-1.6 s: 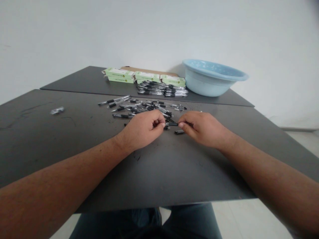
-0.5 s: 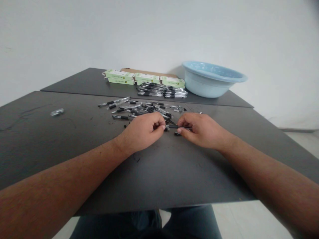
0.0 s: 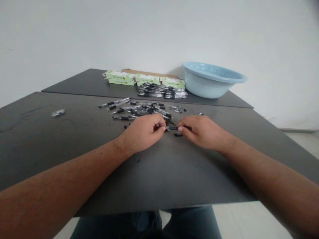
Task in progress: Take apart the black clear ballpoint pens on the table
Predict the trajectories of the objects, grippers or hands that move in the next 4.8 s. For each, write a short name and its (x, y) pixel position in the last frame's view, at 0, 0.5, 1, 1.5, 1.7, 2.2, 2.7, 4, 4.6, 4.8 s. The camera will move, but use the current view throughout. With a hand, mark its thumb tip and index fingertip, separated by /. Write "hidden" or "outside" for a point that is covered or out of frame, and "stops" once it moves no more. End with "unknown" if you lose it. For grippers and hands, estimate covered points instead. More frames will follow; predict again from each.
black clear ballpoint pen: (177, 128) (177, 129) (184, 117) (200, 109) (197, 113) (193, 113) (193, 115) (181, 123) (178, 127) (178, 127)
small silver pen tip: hidden hidden hidden (188, 118) (188, 118) (187, 117) (183, 118) (167, 122) (169, 126) (169, 126)
left hand: (163, 128)/(163, 130) (162, 129)/(163, 131) (164, 127)/(166, 119) (163, 129)/(165, 122) (163, 129)/(165, 122) (164, 130)/(166, 123) (165, 130)/(169, 123) (166, 123)/(164, 122) (167, 127)/(167, 126) (167, 127)/(167, 126)
right hand: (180, 130)/(179, 132) (179, 131)/(179, 132) (186, 120)/(183, 120) (197, 113)/(195, 110) (193, 116)/(192, 114) (189, 117)/(192, 118) (184, 119)/(187, 121) (183, 124)/(180, 126) (179, 129)/(176, 129) (178, 129)/(175, 129)

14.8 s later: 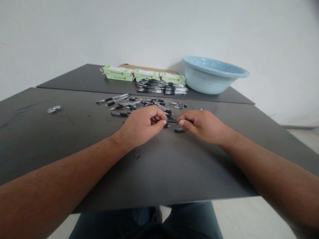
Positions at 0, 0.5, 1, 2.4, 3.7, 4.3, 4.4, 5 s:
black clear ballpoint pen: (177, 121) (178, 122) (178, 121) (178, 120) (183, 116) (185, 120) (186, 117) (184, 121)
clear pen cap with black clip: (179, 130) (179, 130) (179, 130) (179, 130) (179, 130) (180, 124) (180, 122) (173, 125)
small silver pen tip: (166, 121) (166, 121) (166, 120) (166, 120) (173, 113) (173, 119) (174, 113) (169, 118)
left hand: (164, 121)/(165, 121) (164, 122)/(165, 121) (165, 122)/(165, 120) (164, 121)/(164, 119) (166, 122)/(166, 108) (161, 118)/(162, 106) (162, 119)/(164, 109) (169, 128)/(170, 126)
right hand: (180, 123)/(180, 126) (179, 125)/(179, 124) (179, 124)/(179, 123) (179, 125)/(178, 121) (184, 119)/(182, 119) (183, 126)/(184, 126) (183, 124)/(184, 123) (177, 129)/(178, 126)

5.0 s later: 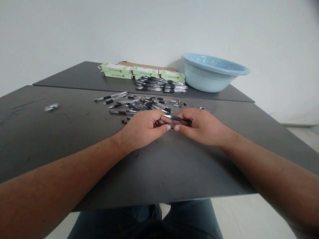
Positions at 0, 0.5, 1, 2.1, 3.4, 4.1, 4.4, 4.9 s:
black clear ballpoint pen: (183, 120) (182, 114) (181, 115) (179, 119) (180, 115) (177, 114) (186, 93) (162, 74)
clear pen cap with black clip: (171, 124) (164, 112) (167, 114) (170, 120) (169, 115) (164, 111) hidden hidden
small silver pen tip: (168, 116) (175, 112) (174, 114) hidden hidden hidden hidden hidden
left hand: (168, 126)/(169, 125) (163, 112)/(162, 110) (164, 114)/(163, 112) (167, 121)/(168, 119) (165, 116)/(163, 114) (164, 116)/(162, 108) (160, 114)/(161, 107) (159, 117)/(162, 111)
right hand: (176, 127)/(178, 125) (184, 115)/(183, 119) (183, 116)/(182, 120) (181, 121)/(179, 124) (184, 117)/(181, 119) (182, 117)/(180, 118) (188, 95)/(185, 95) (160, 77)/(162, 75)

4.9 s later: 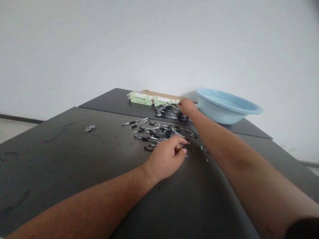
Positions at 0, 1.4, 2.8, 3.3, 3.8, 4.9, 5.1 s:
black clear ballpoint pen: hidden hidden hidden hidden hidden (195, 153) (208, 152)
left hand: (184, 150)/(187, 144) (187, 158)/(189, 158) (175, 146)/(179, 144) (176, 148)/(180, 146) (173, 154)/(175, 154) (187, 155)/(186, 154) (191, 153)/(189, 153)
right hand: (178, 107)/(180, 105) (231, 135)/(226, 132) unknown

